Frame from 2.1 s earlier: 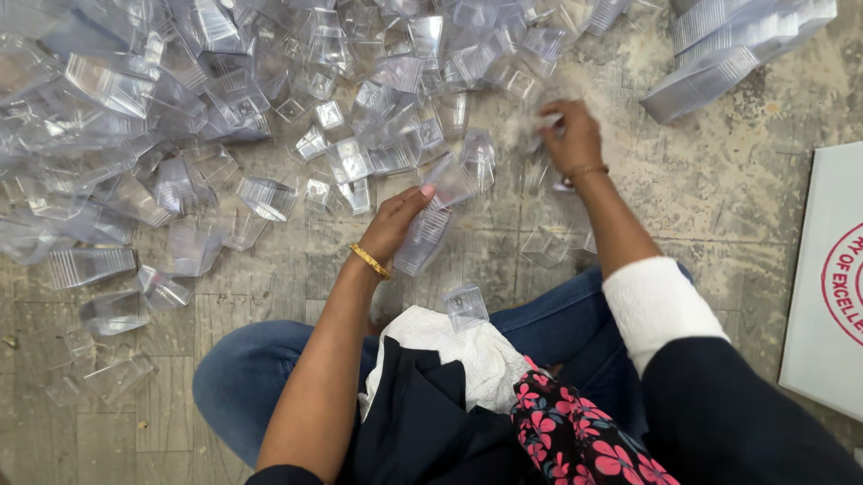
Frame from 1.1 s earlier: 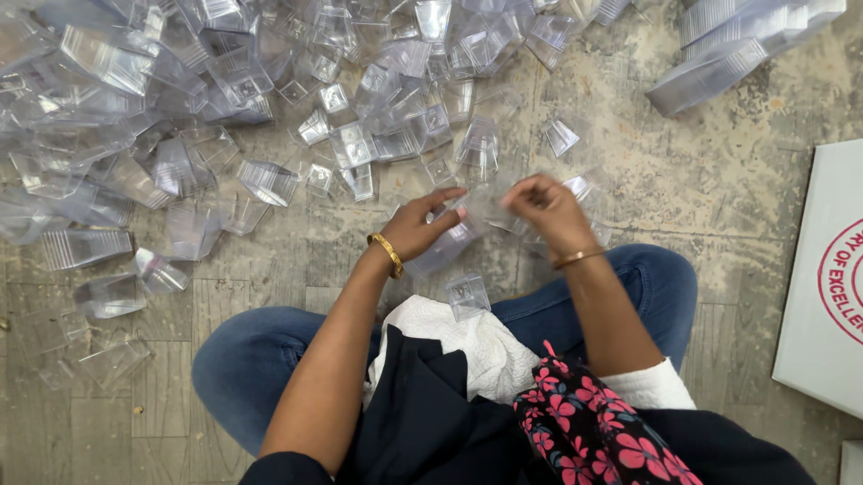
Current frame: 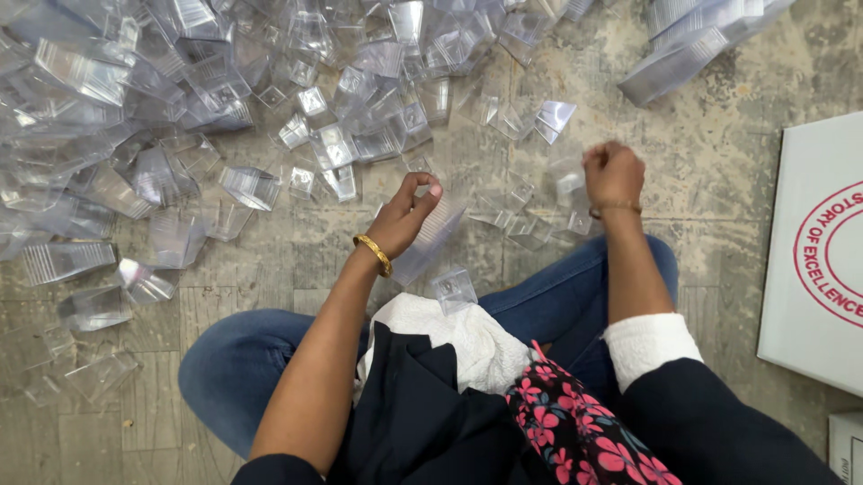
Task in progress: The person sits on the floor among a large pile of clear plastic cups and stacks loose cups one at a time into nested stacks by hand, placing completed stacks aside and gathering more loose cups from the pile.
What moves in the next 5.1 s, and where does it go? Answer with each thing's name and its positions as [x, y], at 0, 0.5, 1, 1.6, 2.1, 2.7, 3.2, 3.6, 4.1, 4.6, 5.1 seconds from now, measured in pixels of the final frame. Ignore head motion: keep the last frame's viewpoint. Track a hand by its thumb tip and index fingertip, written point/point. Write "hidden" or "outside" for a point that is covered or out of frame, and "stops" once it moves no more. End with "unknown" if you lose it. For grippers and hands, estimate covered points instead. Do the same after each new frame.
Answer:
tall stack of clear plastic cups: [431, 236] [432, 231] [433, 230] [426, 221] [430, 213] [419, 204] [520, 165] [711, 44] [743, 32] stops
bunch of loose clear cups: hidden hidden hidden hidden hidden hidden hidden hidden outside outside [445, 136]
left hand: [438, 193]/[435, 185] [435, 186]/[436, 177] [436, 184]/[434, 175] [409, 167]/[436, 166] [406, 165]/[424, 138] [379, 157]/[405, 135] [389, 164]/[415, 151] [388, 178]/[418, 174] outside outside [409, 120]/[388, 64]
right hand: [579, 156]/[578, 154] [556, 98]/[573, 89] [540, 140]/[536, 131] [494, 200]/[498, 179] [468, 226]/[457, 190] [415, 273]/[450, 195] [542, 173]/[553, 138] [755, 21]/[710, 28] outside outside [466, 97]/[463, 65]

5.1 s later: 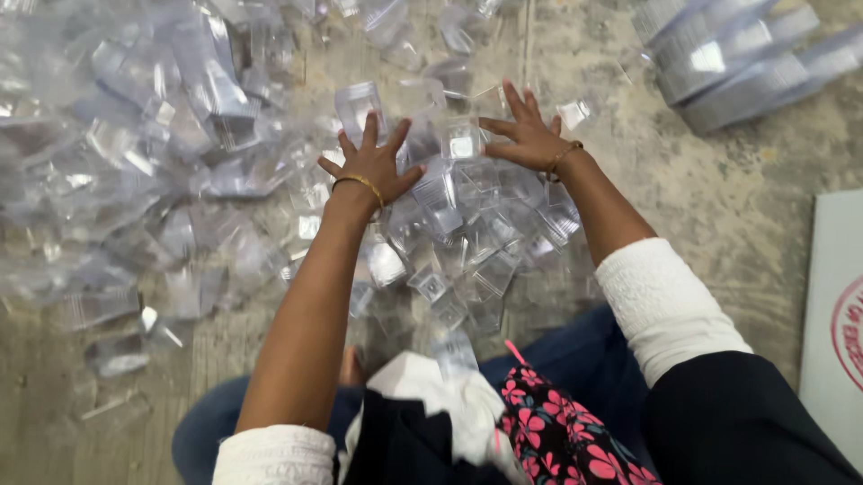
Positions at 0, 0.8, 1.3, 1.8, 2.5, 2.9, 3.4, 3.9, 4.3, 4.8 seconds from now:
nested stack of clear plastic cups: hidden hidden hidden hidden [459, 300] [448, 298] [447, 304] [436, 294] [442, 296] [444, 308]
bunch of loose clear cups: [458, 189] [454, 214] stops
clear plastic cup: hidden hidden hidden hidden hidden hidden hidden hidden [544, 234] [522, 244]
left hand: [423, 173]/[406, 120] [377, 226]/[372, 206] [404, 244]/[408, 235] [409, 248]/[416, 235] [455, 300]/[460, 269] [450, 289]/[450, 265] [457, 291]/[456, 269] [436, 268]/[436, 259] [437, 271]/[441, 256] [449, 276]/[445, 255]
right hand: [480, 151]/[480, 118] [463, 305]/[464, 290] unknown

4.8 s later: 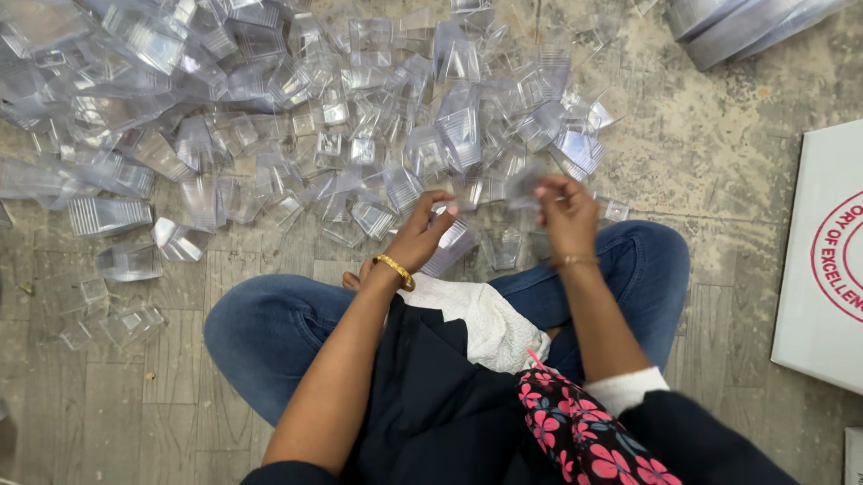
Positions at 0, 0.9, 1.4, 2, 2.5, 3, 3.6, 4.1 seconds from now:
nested stack of clear plastic cups: [449, 245] [441, 240] [441, 248] [457, 280] [453, 293] [442, 262] [422, 188] [435, 236]
clear plastic cup: hidden [516, 162] [496, 185] hidden hidden hidden hidden hidden
clear plastic cup: hidden hidden hidden hidden hidden hidden [483, 184] [498, 207]
left hand: [456, 212]/[451, 195] [444, 204]/[444, 193] [447, 205]/[442, 188] [438, 204]/[458, 206] [469, 291]/[480, 265] [463, 255]/[460, 215] [365, 156]/[391, 135] [446, 190]/[453, 169]
right hand: [532, 194]/[531, 188] [511, 183]/[515, 181] [520, 174]/[521, 169] [490, 125]/[494, 100] [542, 182]/[549, 176] [463, 270]/[457, 254] [490, 168]/[490, 158] [519, 201]/[519, 196]

